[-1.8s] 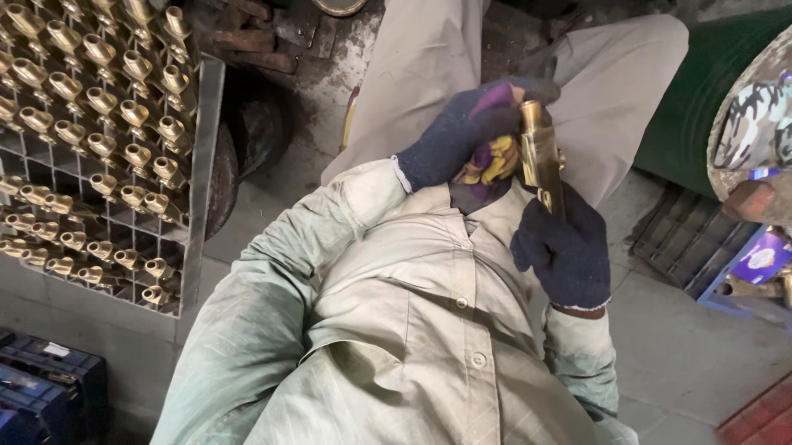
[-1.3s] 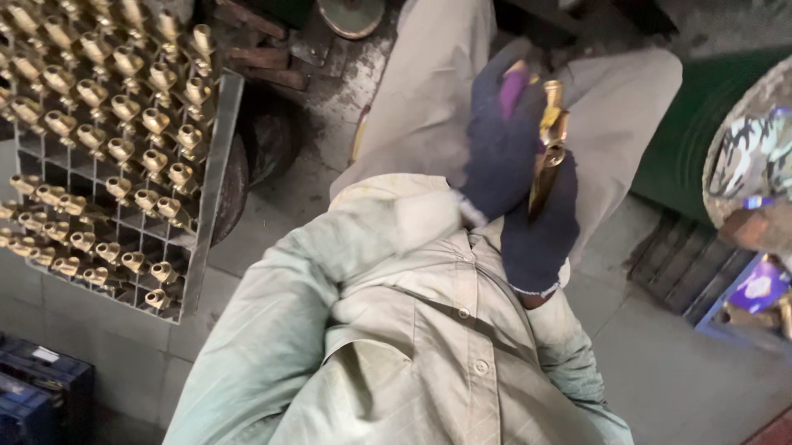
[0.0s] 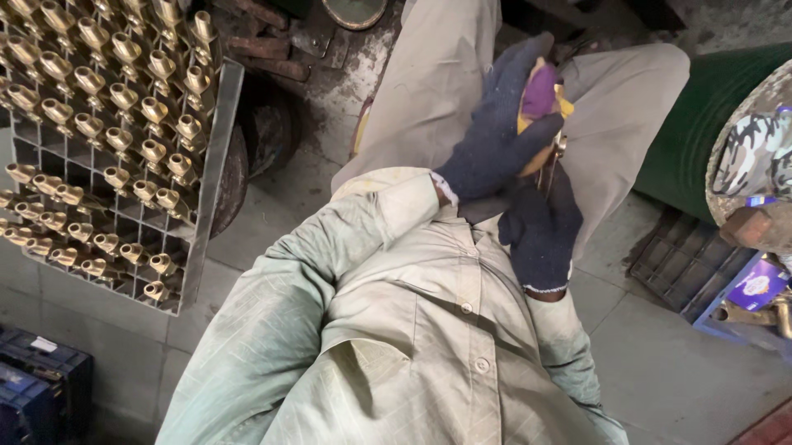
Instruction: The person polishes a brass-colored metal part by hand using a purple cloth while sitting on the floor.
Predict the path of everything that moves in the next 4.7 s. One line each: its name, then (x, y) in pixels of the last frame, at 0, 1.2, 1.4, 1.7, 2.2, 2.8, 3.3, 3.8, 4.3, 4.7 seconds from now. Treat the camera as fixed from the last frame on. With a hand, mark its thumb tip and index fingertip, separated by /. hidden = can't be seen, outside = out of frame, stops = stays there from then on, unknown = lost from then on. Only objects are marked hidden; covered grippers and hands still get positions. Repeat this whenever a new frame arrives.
brass faucet body: (551, 151) (545, 137) (544, 137) (544, 135) (559, 160) (543, 184) (537, 187) (531, 180) (518, 191) (527, 206)
purple and yellow cloth: (541, 105) (477, 101) (470, 118) (532, 111) (482, 86) (509, 130) (495, 139) (513, 129) (445, 157) (434, 189)
left hand: (555, 127)/(539, 50) (488, 93)/(476, 51) (468, 104)/(481, 90) (553, 134)/(527, 63) (494, 53)/(503, 51) (544, 107)/(556, 109) (522, 106)/(534, 105) (537, 149)/(535, 114) (471, 147)/(482, 145) (463, 184)/(468, 178)
right hand: (529, 186)/(533, 150) (527, 193)/(523, 170) (526, 196)/(526, 156) (521, 189)/(534, 149) (565, 199)/(536, 185) (593, 210)/(524, 204) (591, 221)/(522, 216) (509, 224)/(512, 208) (516, 225)/(555, 177) (537, 228)/(569, 190)

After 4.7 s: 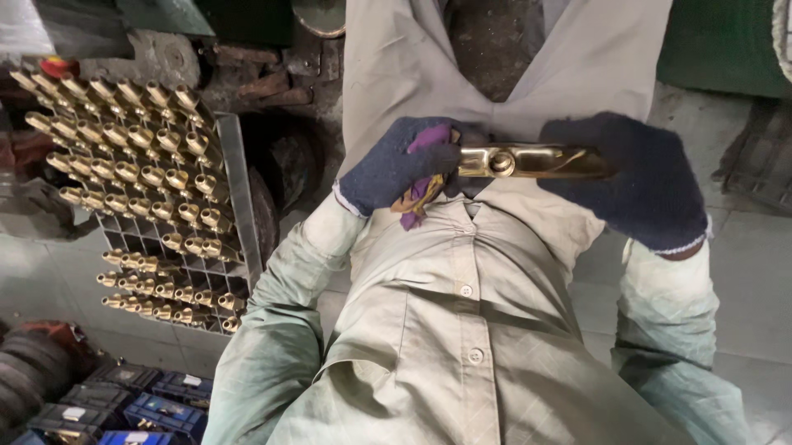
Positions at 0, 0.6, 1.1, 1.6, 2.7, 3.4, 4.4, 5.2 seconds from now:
brass faucet body: (526, 161) (537, 140) (523, 155) (518, 131) (512, 138) (509, 135) (530, 122) outside
purple and yellow cloth: (424, 173) (434, 137) (481, 132) (473, 120) (467, 128) (463, 127) (434, 151) (454, 28)
left hand: (451, 159)/(458, 151) (452, 111)/(466, 91) (500, 105)/(510, 103) (480, 78)/(501, 68) (469, 79)/(491, 66) (473, 75)/(492, 74) (450, 116)/(456, 105) outside
right hand: (544, 181)/(566, 129) (503, 198)/(511, 162) (505, 216)/(489, 172) (497, 216)/(495, 169) (489, 224)/(493, 173) (489, 223)/(492, 167) (540, 147)/(586, 113) (564, 4)/outside

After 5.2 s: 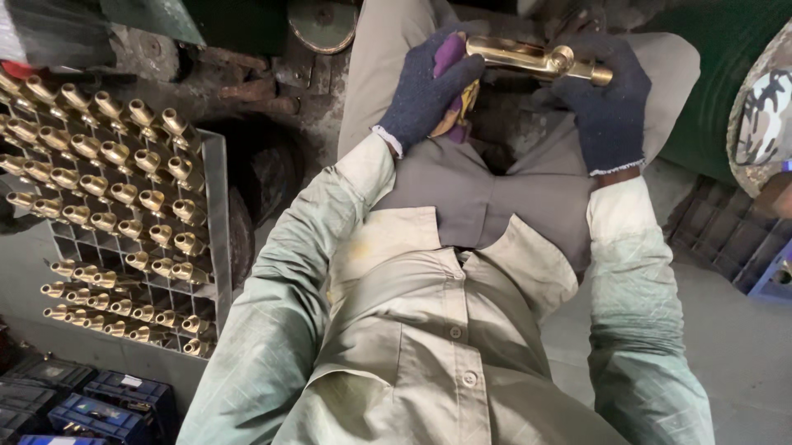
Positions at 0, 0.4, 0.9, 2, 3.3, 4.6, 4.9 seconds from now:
brass faucet body: (535, 59) (534, 44) (533, 50) (539, 164) (532, 206) (528, 187) (517, 192)
purple and yellow cloth: (457, 89) (459, 73) (463, 73) (456, 154) (491, 173) (473, 219) (475, 223)
left hand: (475, 64)/(473, 47) (480, 49)/(476, 40) (481, 66)/(484, 43) (479, 136)/(492, 109) (523, 158)/(535, 122) (493, 252)/(516, 201) (497, 255)/(520, 203)
right hand: (560, 87)/(571, 56) (563, 62)/(571, 37) (560, 69)/(570, 47) (549, 198)/(595, 164) (483, 269)/(542, 200) (480, 245)/(536, 181) (464, 252)/(508, 186)

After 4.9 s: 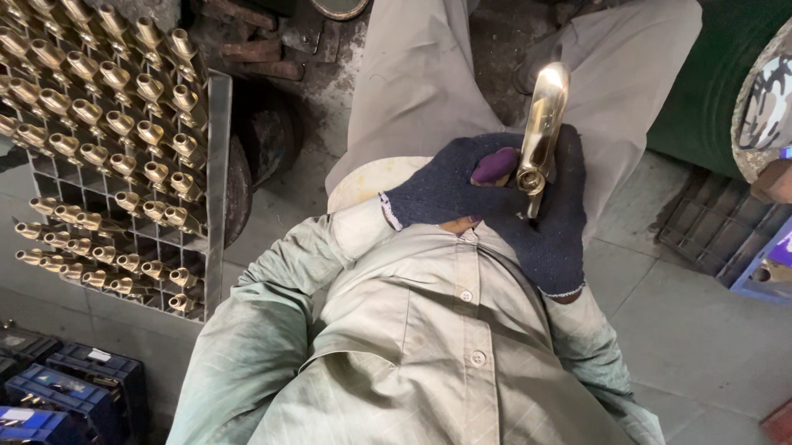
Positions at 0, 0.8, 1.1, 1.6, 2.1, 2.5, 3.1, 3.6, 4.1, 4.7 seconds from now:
brass faucet body: (541, 138) (530, 141) (512, 134) (434, 111) (358, 49) (361, 51) (406, 60) (400, 60) (383, 58) (530, 106)
purple and yellow cloth: (493, 173) (490, 167) (472, 167) (408, 147) (342, 93) (347, 100) (390, 109) (386, 108) (371, 113) (489, 147)
reddish-brown polishing compound bar: (775, 182) (775, 182) (775, 182) (775, 182) (783, 171) (703, 105) (520, 3) (552, 5) (749, 134) outside
left hand: (514, 205)/(540, 155) (514, 207)/(531, 163) (509, 191)/(522, 149) (436, 160)/(438, 138) (422, 59)/(422, 28) (384, 71)/(385, 46) (416, 94)/(414, 78) (412, 91)/(410, 79) (392, 96)/(389, 78) (523, 168)/(533, 125)
right hand: (482, 199)/(534, 129) (478, 211)/(565, 127) (579, 205)/(639, 142) (749, 191)/(775, 197) (746, 154)/(767, 172) (708, 121)/(689, 97) outside (548, 22)/(530, 14) (733, 131)/(735, 121) (779, 154)/outside

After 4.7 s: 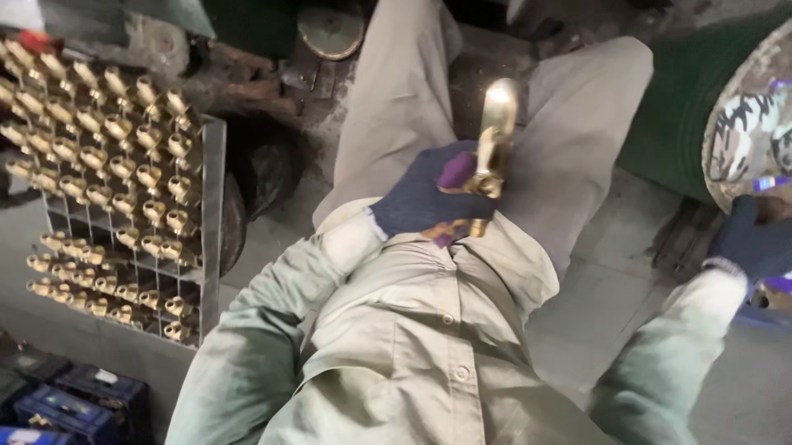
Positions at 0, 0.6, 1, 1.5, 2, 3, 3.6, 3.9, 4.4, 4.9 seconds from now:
brass faucet body: (491, 151) (512, 184) (494, 188) (510, 79) (509, 55) (529, 73) (527, 73) (536, 78) (530, 72) (502, 213)
purple and yellow cloth: (455, 188) (447, 172) (462, 184) (486, 94) (491, 66) (509, 74) (505, 73) (511, 78) (503, 79) (462, 207)
reddish-brown polishing compound bar: (773, 208) (759, 218) stops
left hand: (487, 208)/(496, 168) (459, 146)/(470, 134) (471, 143)/(486, 139) (494, 42)/(505, 56) (489, 27)/(524, 31) (508, 33)/(550, 41) (508, 39)/(538, 28) (511, 39)/(544, 33) (510, 36)/(543, 61) (479, 185)/(507, 165)
right hand: (752, 186)/(784, 185) (477, 223)/(491, 188) (454, 249)/(468, 189) (491, 126)/(487, 109) (499, 72)/(499, 77) (491, 114)/(501, 106) (483, 120)/(494, 100) (490, 116)/(502, 100) (488, 126)/(506, 103) (447, 274)/(474, 212)

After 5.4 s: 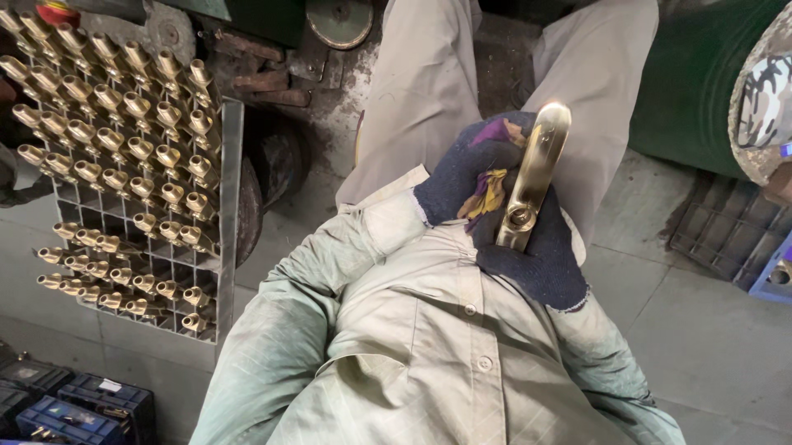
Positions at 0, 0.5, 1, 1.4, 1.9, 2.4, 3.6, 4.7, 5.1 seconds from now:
brass faucet body: (532, 179) (529, 150) (547, 39) (551, 22) (541, 75) (550, 38) (533, 182) (527, 184) (527, 184)
purple and yellow cloth: (490, 177) (490, 159) (516, 64) (521, 57) (506, 89) (514, 48) (481, 191) stops
left hand: (514, 153)/(536, 134) (504, 116)/(526, 112) (523, 15)/(561, 21) (523, 7)/(567, 14) (516, 53)/(538, 59) (522, 9)/(555, 19) (498, 170)/(526, 141) stops
right hand: (479, 253)/(511, 181) (491, 203)/(501, 157) (527, 89)/(521, 71) (536, 86)/(532, 42) (513, 108)/(510, 109) (501, 80)/(512, 63) (484, 259)/(502, 197) stops

